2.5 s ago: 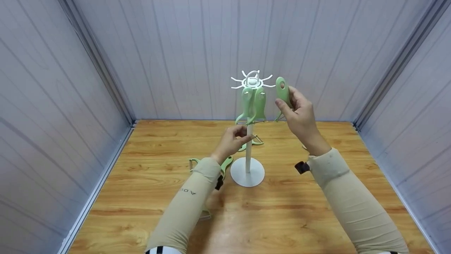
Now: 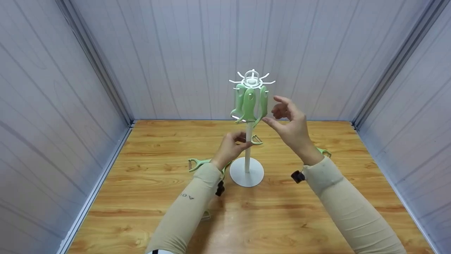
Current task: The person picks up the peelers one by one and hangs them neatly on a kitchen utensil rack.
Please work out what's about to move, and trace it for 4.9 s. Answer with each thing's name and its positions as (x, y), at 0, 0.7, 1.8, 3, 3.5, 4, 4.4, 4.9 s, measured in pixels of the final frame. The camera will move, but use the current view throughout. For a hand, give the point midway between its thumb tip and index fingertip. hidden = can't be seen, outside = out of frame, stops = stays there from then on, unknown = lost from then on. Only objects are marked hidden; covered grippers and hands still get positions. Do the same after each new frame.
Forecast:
green peeler: (323, 152) (323, 152) (323, 152) (323, 152) (314, 147) stops
right hand: (267, 107) (295, 110) (309, 120) (315, 136) (315, 146) (313, 150) stops

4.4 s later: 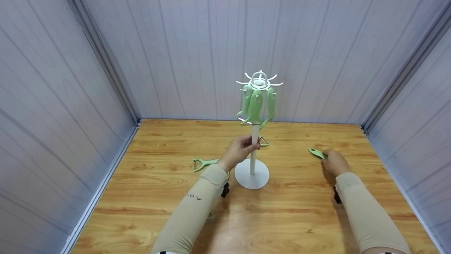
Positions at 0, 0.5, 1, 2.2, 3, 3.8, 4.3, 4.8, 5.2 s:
green peeler: (320, 155) (321, 153) (321, 147) (316, 140) (306, 130) (306, 119) (304, 116) (301, 101) (297, 95)
right hand: (320, 154) (320, 154) (321, 149) (314, 141) (303, 132) (304, 122) (303, 118) (300, 105) (295, 98)

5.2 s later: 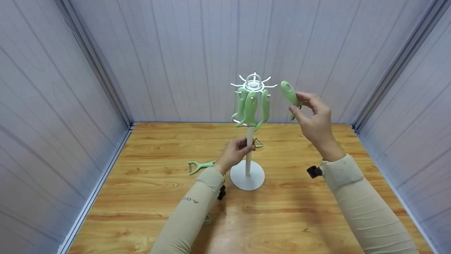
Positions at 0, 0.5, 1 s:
green peeler: (291, 97) (285, 93) (278, 96)
right hand: (289, 99) (284, 96) (275, 98)

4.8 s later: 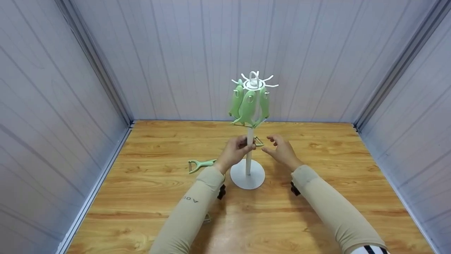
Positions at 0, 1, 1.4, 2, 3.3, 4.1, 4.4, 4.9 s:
green peeler: (258, 143) (256, 142) (258, 147) (262, 156) (265, 157) (271, 152) (274, 153) (278, 145)
right hand: (262, 142) (254, 147) (258, 152) (268, 158) (265, 159) (270, 155) (273, 154) (275, 146)

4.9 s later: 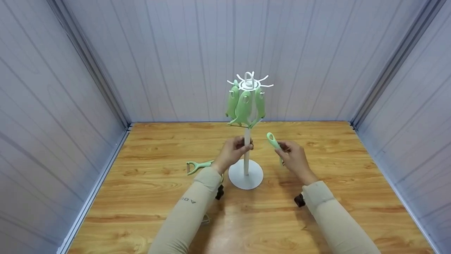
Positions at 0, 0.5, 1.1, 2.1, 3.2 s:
green peeler: (275, 145) (278, 135) (283, 128) (288, 113) (281, 97)
right hand: (273, 145) (276, 136) (279, 129) (285, 114) (278, 99)

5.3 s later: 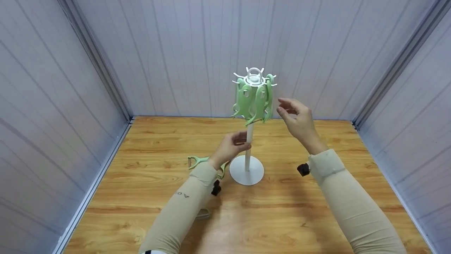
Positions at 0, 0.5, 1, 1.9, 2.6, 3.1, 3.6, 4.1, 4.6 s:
green peeler: (203, 212) (203, 212) (203, 212) (203, 212) (201, 203) (200, 200) (202, 190) (202, 185) (197, 181)
left hand: (250, 138) (231, 145) (214, 159) (198, 179) (199, 191) (197, 189) (197, 178) (199, 176) (196, 171)
right hand: (275, 103) (269, 124) (252, 139) (243, 140) stops

